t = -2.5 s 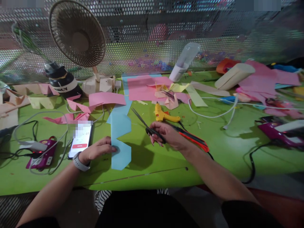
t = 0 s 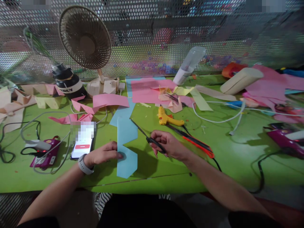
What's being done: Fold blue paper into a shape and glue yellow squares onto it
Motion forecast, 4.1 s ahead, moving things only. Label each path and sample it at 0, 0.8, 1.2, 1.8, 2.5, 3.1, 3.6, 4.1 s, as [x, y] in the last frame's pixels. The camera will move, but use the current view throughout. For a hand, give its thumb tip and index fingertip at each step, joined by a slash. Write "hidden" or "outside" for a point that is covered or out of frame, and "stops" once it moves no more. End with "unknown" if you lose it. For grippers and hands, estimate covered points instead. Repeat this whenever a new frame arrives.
blue paper glasses cutout: [126, 148] [127, 149] [128, 150] [118, 129] [104, 122] [107, 122] [129, 142] [130, 133]
black scissors: [148, 138] [148, 139] [148, 139] [153, 130] [145, 137] [150, 130] [148, 105] [145, 104]
left hand: [123, 158]/[122, 160] [124, 159]/[121, 162] [125, 159]/[123, 163] [120, 143]/[122, 139] [119, 129]/[119, 130] [115, 128]/[111, 131] [124, 156]/[127, 152] [121, 132]/[124, 130]
right hand: [147, 149]/[153, 143] [147, 150]/[152, 144] [148, 151]/[153, 144] [153, 139]/[157, 138] [143, 147]/[147, 142] [150, 136]/[156, 134] [147, 109]/[150, 112] [141, 114]/[140, 117]

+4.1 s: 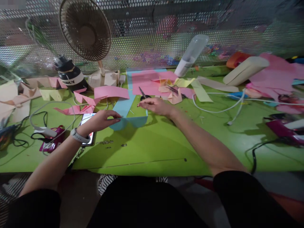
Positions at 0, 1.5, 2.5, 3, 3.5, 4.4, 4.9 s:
blue paper glasses cutout: [128, 122] [127, 119] [127, 119] [128, 122] [132, 132] [128, 112] [129, 115]
left hand: [119, 121]/[122, 119] [105, 117]/[107, 113] [101, 117]/[103, 111] [117, 131]/[119, 119] [116, 132]/[123, 128] [118, 110]/[120, 107] [119, 108]/[121, 105]
right hand: [139, 104]/[139, 107] [173, 91]/[170, 91] [162, 87]/[159, 88] [137, 120]/[136, 115] [142, 126]/[143, 127] [173, 86]/[170, 88] [157, 90]/[157, 91]

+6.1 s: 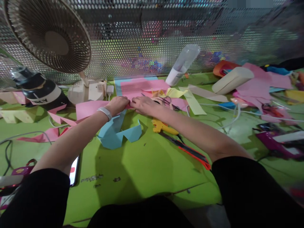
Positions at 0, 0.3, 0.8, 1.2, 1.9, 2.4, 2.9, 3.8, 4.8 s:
folded pink paper cutout: [60, 117] [60, 117] [60, 117] [56, 117] [24, 122] outside outside hidden hidden
left hand: [126, 104]/[126, 105] [125, 106]/[126, 106] [123, 108]/[125, 107] [82, 122]/[82, 123] unknown
right hand: [136, 109]/[132, 107] [134, 111]/[134, 111] [135, 114]/[134, 112] [137, 116]/[132, 113] [137, 116]/[133, 113] [141, 112]/[140, 112] [142, 113]/[140, 109] [142, 116]/[141, 113] [141, 113]/[142, 114]

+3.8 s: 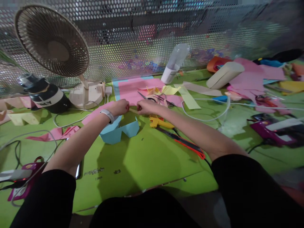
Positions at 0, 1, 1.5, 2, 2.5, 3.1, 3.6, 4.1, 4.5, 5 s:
yellow paper strip: [133, 106] [133, 108] [131, 118] [125, 156] stops
yellow paper strip: hidden [136, 107] [134, 110] [132, 114] stops
left hand: [126, 110]/[128, 110] [122, 116]/[122, 113] [133, 118]/[131, 122] [123, 151]/[123, 154] [132, 158]/[131, 160] [128, 155]/[127, 159] [127, 153]/[127, 156] [125, 152]/[126, 155] [124, 151]/[125, 154] [124, 151]/[123, 154]
right hand: [140, 114]/[138, 111] [138, 110]/[139, 111] [129, 126]/[133, 125] [130, 171]/[135, 169] [130, 172]/[137, 169] [132, 170]/[136, 169] [132, 169]/[136, 168] [132, 166]/[136, 167] [133, 165]/[136, 166] [138, 158]/[142, 159]

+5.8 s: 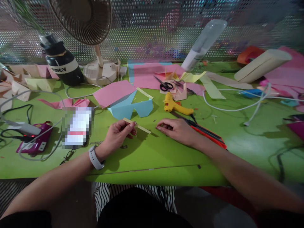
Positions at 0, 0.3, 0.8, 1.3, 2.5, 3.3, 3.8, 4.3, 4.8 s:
yellow paper strip: [137, 125] [137, 126] [138, 122] [138, 122] [138, 126] [133, 119] [130, 118] [128, 116] [132, 116]
yellow glue gun: [174, 106] [174, 106] [174, 106] [174, 106] [174, 106] [175, 115] [170, 119] [172, 120] [187, 104]
left hand: [136, 124]/[135, 130] [135, 125]/[136, 130] [135, 123]/[136, 127] [135, 123]/[136, 126] [136, 127]/[136, 132] [129, 119]/[130, 122] [127, 118]/[129, 120] [125, 116]/[127, 117] [128, 117]/[130, 119]
right hand: [156, 129]/[156, 130] [158, 131]/[158, 130] [197, 135]/[193, 133] [206, 134]/[203, 126] [178, 110]/[175, 99] [168, 126]/[164, 121] [165, 131]/[162, 128] [165, 134]/[163, 132] [186, 111]/[189, 108]

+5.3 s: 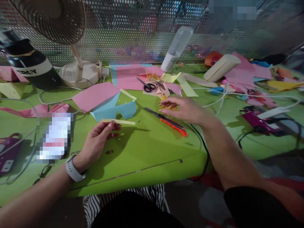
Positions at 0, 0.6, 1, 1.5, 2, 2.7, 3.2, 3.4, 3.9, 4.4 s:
black scissors: [147, 85] [147, 85] [147, 85] [145, 86] [147, 102] [137, 113] [137, 121] [137, 129] [138, 138] [139, 139]
yellow paper strip: [118, 122] [122, 126] [123, 127] [121, 125] [121, 124] [125, 131] [122, 130] stops
left hand: [113, 124]/[116, 124] [118, 129]/[120, 123] [122, 132]/[124, 133] [118, 129]/[121, 131] [118, 128]/[120, 130] [125, 136]/[127, 134] [123, 133]/[123, 134] [121, 130]/[121, 132] [120, 130]/[123, 126] [120, 132]/[123, 127]
right hand: [161, 112]/[159, 106] [131, 128]/[135, 131] [140, 98]/[142, 99] [149, 91]/[149, 89] [142, 113]/[146, 105] [133, 127]/[139, 114] [136, 132]/[140, 125] [138, 138]/[144, 137] [139, 150]/[144, 144] [139, 152]/[145, 145]

